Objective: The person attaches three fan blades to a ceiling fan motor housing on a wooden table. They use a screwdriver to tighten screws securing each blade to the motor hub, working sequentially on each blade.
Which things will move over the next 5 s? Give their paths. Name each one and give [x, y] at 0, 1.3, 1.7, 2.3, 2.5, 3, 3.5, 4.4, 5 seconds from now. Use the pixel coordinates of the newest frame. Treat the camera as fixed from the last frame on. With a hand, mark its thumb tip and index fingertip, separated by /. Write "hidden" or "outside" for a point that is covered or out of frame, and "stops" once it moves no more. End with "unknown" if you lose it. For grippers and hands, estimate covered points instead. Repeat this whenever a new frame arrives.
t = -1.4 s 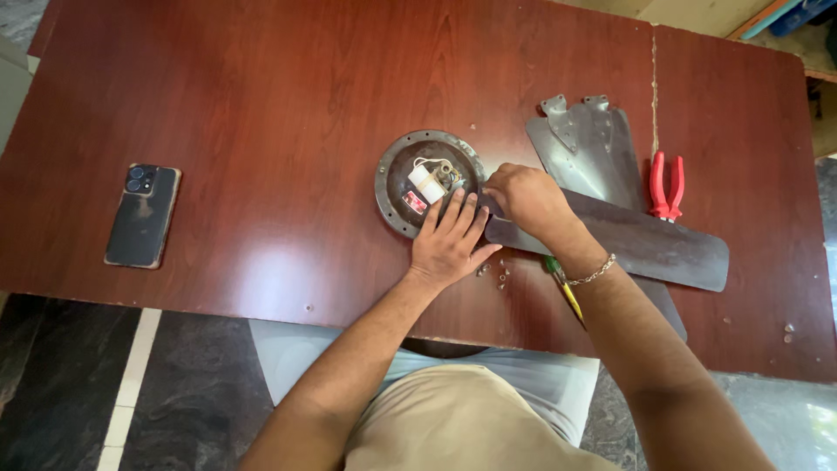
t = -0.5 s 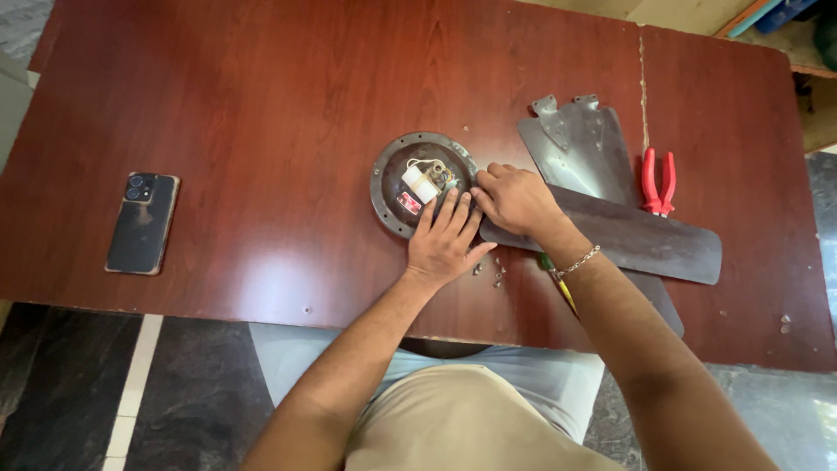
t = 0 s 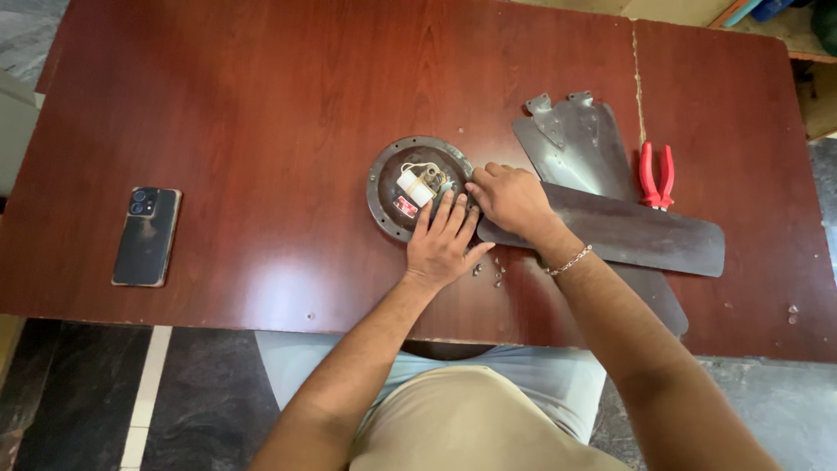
right hand: [470, 186]/[481, 185] [477, 191]/[481, 187] [475, 190]/[483, 188] [474, 189]/[483, 187] [473, 187]/[481, 181] [472, 186]/[483, 185] [474, 190]/[482, 179] [475, 189]/[482, 187] [513, 207]/[520, 201]

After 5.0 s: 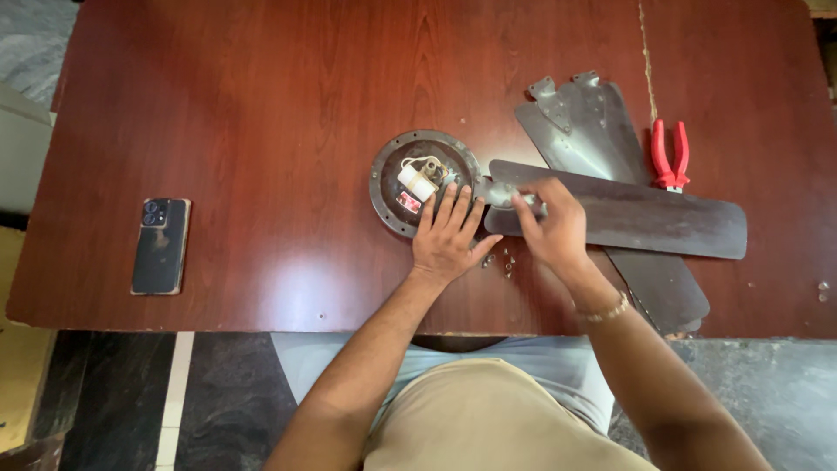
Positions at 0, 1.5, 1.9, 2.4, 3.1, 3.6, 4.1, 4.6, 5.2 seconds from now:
small metal screw: hidden [503, 186] [505, 188] [503, 189] [501, 194] [478, 191] [478, 189] [478, 191] hidden
right hand: [516, 198]/[523, 191] [514, 186]/[506, 178] [517, 192]/[510, 181] [515, 191]/[508, 184] [507, 193]/[506, 185] [484, 195]/[482, 187] [485, 193]/[480, 182] [484, 194]/[485, 187] [484, 191]/[487, 184]

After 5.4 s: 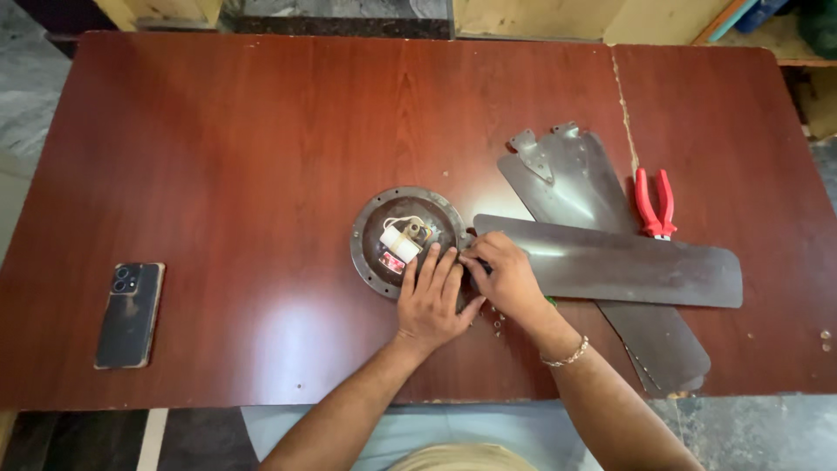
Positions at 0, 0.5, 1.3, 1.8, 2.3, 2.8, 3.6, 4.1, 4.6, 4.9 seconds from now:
green and yellow screwdriver: hidden [567, 336] [567, 336] [567, 336] [567, 336] [567, 336] [567, 336] [567, 336] [557, 317] [577, 343]
right hand: [467, 261]/[469, 255] [468, 277]/[467, 267] [467, 269]/[466, 262] [465, 269]/[466, 263] [464, 267]/[467, 260] [463, 264]/[473, 261] [465, 267]/[466, 258] [459, 268]/[467, 259] [545, 325]/[563, 319] [599, 360]/[606, 352]

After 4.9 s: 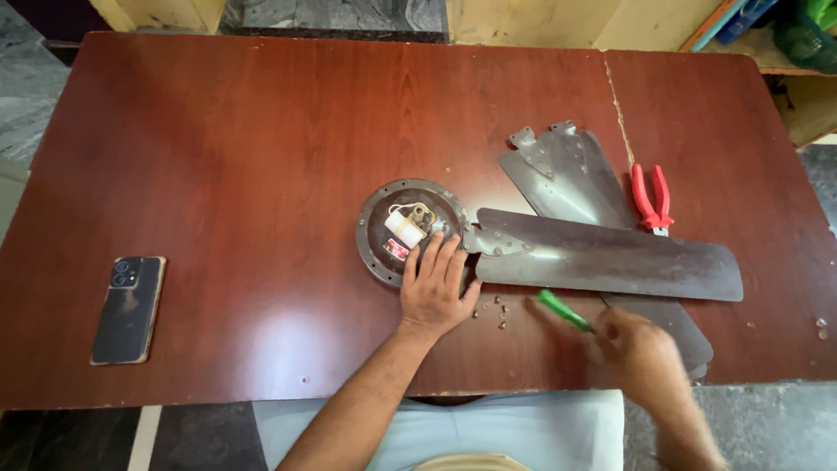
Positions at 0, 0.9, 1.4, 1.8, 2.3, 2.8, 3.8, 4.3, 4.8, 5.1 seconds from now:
green and yellow screwdriver: [579, 323] [512, 185] [489, 171] [502, 177] [509, 188] [507, 189] [481, 194] [498, 190] [502, 193] [488, 189]
right hand: [601, 338]/[608, 329] [504, 191]/[543, 143] [482, 178]/[506, 125] [493, 185]/[535, 120] [500, 194]/[552, 144] [498, 195]/[557, 146] [481, 186]/[484, 164] [496, 177]/[513, 160] [506, 178]/[519, 163] [490, 178]/[496, 160]

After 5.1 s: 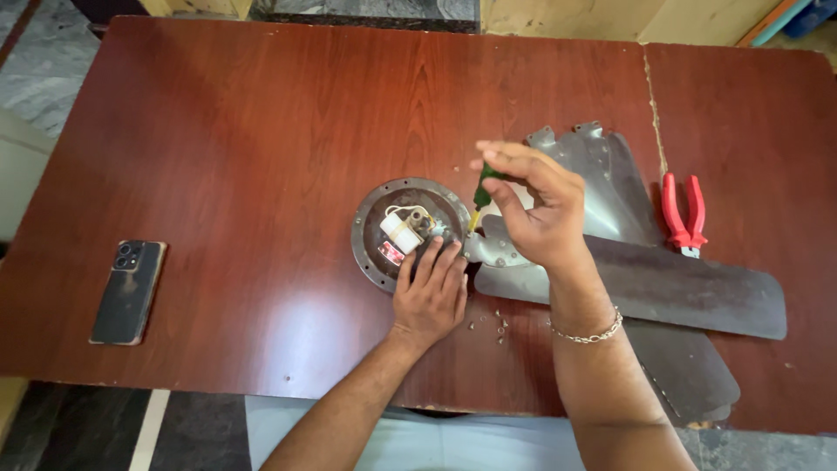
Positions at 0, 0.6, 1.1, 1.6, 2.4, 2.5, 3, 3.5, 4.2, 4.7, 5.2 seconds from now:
green and yellow screwdriver: [481, 198] [491, 192] [487, 197] [487, 207] [484, 215] [484, 213] [486, 219] [480, 229] [484, 227] [476, 225] [475, 232]
right hand: [486, 185]/[493, 166] [496, 178]/[509, 161] [491, 186]/[501, 164] [490, 191]/[505, 178] [491, 198]/[503, 173] [491, 198]/[503, 174] [493, 207]/[509, 185] [484, 224]/[498, 207] [491, 223]/[505, 203] [477, 225]/[491, 201] [473, 232]/[485, 211]

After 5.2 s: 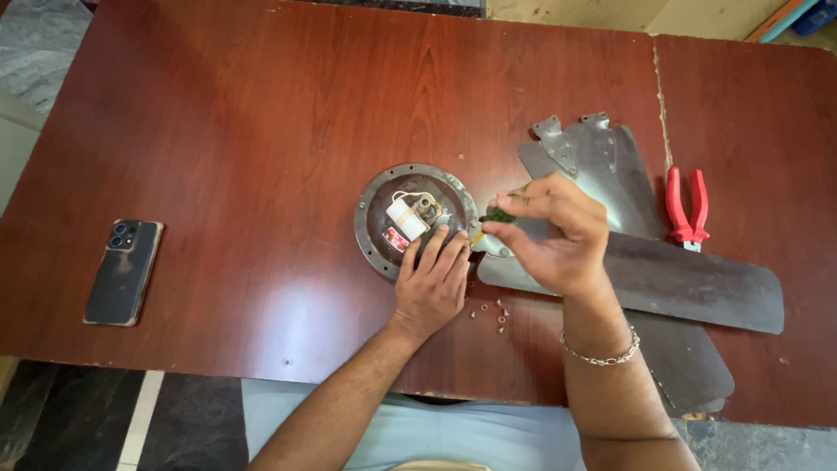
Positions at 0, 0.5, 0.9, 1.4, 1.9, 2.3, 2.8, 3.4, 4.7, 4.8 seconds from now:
dark metal fan blade: [628, 273] [628, 273] [628, 273] [628, 273] [600, 191] [528, 107] [432, 74] [393, 76] [390, 92] [390, 92]
dark metal fan blade: [617, 216] [617, 216] [617, 216] [617, 216] [617, 216] [617, 216] [617, 216] [622, 261] [628, 282] [628, 282]
green and yellow screwdriver: [489, 220] [478, 228] [466, 252] [524, 358] [551, 333] [530, 328] [525, 333] [525, 333] [525, 333] hidden
left hand: [463, 264]/[464, 242] [463, 265]/[464, 244] [461, 266]/[461, 244] [463, 266]/[463, 243] [494, 320]/[506, 299] [486, 317]/[484, 296] [482, 305]/[472, 283] [465, 276]/[473, 263] [475, 267]/[471, 245] [476, 268]/[471, 245]
right hand: [486, 220]/[500, 198] [484, 234]/[490, 213] [484, 233]/[492, 215] [597, 316]/[637, 305] [601, 336]/[622, 338] [554, 326]/[572, 328] [571, 292]/[607, 281] [593, 259]/[637, 205] [559, 310]/[567, 292] [529, 320]/[529, 307]

